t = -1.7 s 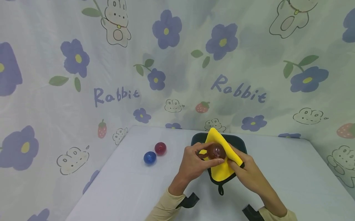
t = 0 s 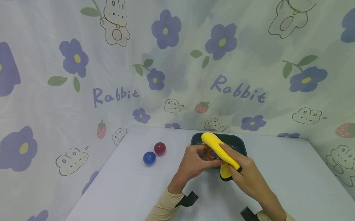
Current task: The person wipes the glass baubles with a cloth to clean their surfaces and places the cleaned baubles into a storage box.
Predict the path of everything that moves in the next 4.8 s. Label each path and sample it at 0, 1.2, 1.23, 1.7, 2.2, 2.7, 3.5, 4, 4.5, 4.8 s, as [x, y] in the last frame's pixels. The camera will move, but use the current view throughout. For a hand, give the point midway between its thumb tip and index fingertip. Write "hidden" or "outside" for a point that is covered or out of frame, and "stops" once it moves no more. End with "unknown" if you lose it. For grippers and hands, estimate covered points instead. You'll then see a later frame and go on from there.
amber glass ball: [212, 154] [216, 152] [216, 152] [212, 148] [209, 147] [209, 151] [216, 157] [215, 153] [212, 149] [208, 148]
left hand: [215, 157] [214, 151] [214, 151] [210, 147] [208, 147] [212, 152] [217, 157] [214, 153] [210, 148] [208, 147]

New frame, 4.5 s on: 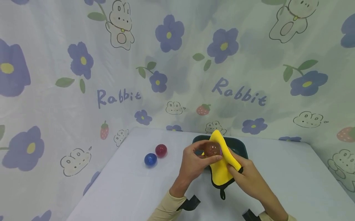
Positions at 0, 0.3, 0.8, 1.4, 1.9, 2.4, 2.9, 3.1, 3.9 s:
amber glass ball: [213, 150] [209, 149] [208, 152] [214, 158] [216, 156] [215, 153] [213, 150] [212, 150] [211, 154]
left hand: [211, 150] [209, 148] [209, 152] [216, 159] [216, 155] [214, 152] [212, 150] [213, 151] [213, 154]

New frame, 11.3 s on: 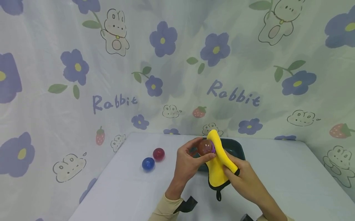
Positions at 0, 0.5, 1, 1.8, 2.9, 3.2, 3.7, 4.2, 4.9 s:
amber glass ball: [206, 148] [205, 150] [207, 155] [213, 156] [207, 149] [206, 151] [210, 157] [215, 159] [213, 154]
left hand: [203, 146] [205, 149] [210, 155] [212, 155] [205, 147] [206, 150] [212, 158] [214, 158] [212, 153]

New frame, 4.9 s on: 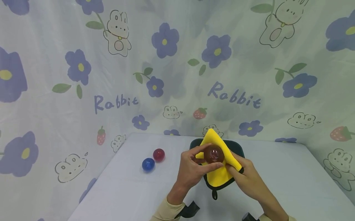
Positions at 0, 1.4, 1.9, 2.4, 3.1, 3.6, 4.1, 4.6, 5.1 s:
yellow cloth with black trim: [226, 160] [221, 157] [219, 156] [223, 156] [224, 159] [221, 161] [222, 158] [221, 156] [225, 156]
left hand: [212, 154] [211, 154] [212, 159] [214, 157] [211, 152] [206, 148] [209, 153] [215, 159] [215, 158]

